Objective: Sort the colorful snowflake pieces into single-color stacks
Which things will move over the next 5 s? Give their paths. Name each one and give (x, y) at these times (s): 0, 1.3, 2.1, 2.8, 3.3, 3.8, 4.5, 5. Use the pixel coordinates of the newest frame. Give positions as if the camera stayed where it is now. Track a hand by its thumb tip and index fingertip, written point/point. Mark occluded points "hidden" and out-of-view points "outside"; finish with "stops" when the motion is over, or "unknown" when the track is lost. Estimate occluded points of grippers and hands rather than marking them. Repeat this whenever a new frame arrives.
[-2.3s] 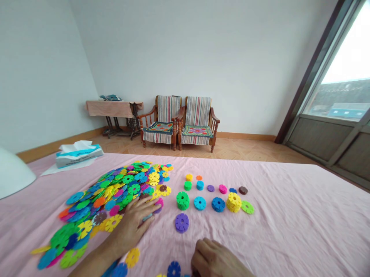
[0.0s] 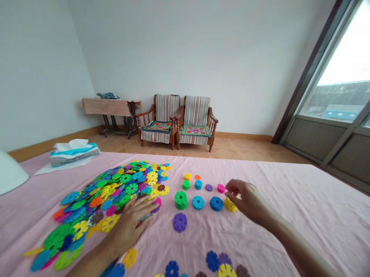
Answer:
small brown snowflake piece: (201, 275) hidden (241, 184) (241, 187) (241, 187) (241, 187) hidden hidden
small brown snowflake piece: (242, 272) (242, 272) (242, 272) (242, 272) (242, 272) (242, 224) (242, 184) (241, 186)

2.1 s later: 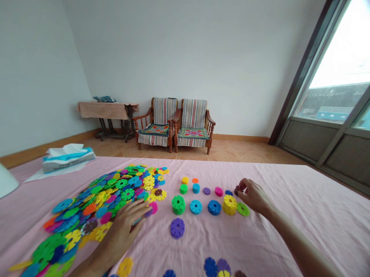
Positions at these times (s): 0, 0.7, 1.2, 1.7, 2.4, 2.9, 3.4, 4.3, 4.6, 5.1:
small brown snowflake piece: (240, 274) (240, 274) (240, 274) (240, 227) (240, 187) (239, 189) stops
right hand: (239, 190)/(240, 189) (239, 190)/(240, 187) (251, 272)/(234, 261) unknown

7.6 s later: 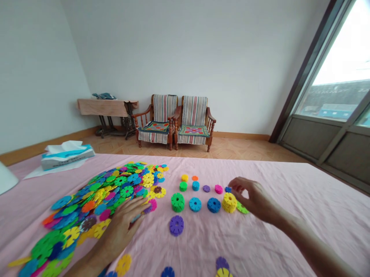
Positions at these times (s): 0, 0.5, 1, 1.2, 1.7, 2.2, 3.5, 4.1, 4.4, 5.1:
large yellow snowflake piece: hidden (223, 276) (217, 273) (227, 232) (230, 197) stops
small yellow snowflake piece: hidden hidden hidden hidden hidden hidden hidden (207, 218) (206, 218) (186, 175)
right hand: (236, 193)/(230, 191) (226, 275)/(214, 266) (218, 259)/(218, 266) (236, 242)/(223, 227) (235, 202)/(229, 187) (234, 203)/(227, 187) unknown

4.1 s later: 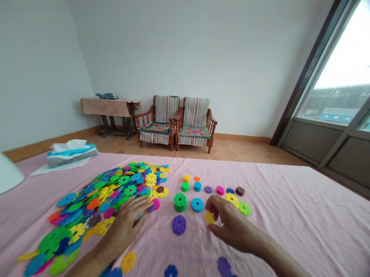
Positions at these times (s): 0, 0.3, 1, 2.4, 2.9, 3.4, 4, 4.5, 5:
small yellow snowflake piece: (210, 218) (208, 218) (188, 175) (187, 177) (187, 177) (187, 177) hidden hidden hidden
small yellow snowflake piece: hidden hidden hidden hidden hidden (199, 251) (190, 174) (188, 175) (187, 177)
right hand: (217, 227)/(211, 216) (215, 224)/(208, 216) (185, 175)/(187, 171) outside unknown

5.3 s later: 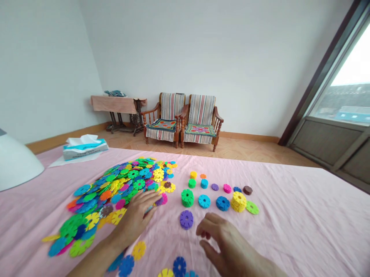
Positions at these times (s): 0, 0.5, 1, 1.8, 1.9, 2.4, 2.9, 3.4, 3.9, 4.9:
large blue snowflake piece: (191, 275) (191, 274) (194, 271) (198, 265) (198, 266) (223, 213) (225, 199) stops
right hand: (207, 244)/(199, 241) (190, 271)/(190, 267) unknown

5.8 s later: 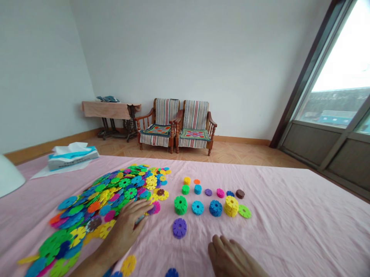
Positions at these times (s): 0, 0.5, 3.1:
small purple snowflake piece: (218, 210) (215, 188) (209, 191)
right hand: (227, 260)/(213, 258) (219, 193)/(215, 189) (245, 261)/(225, 248)

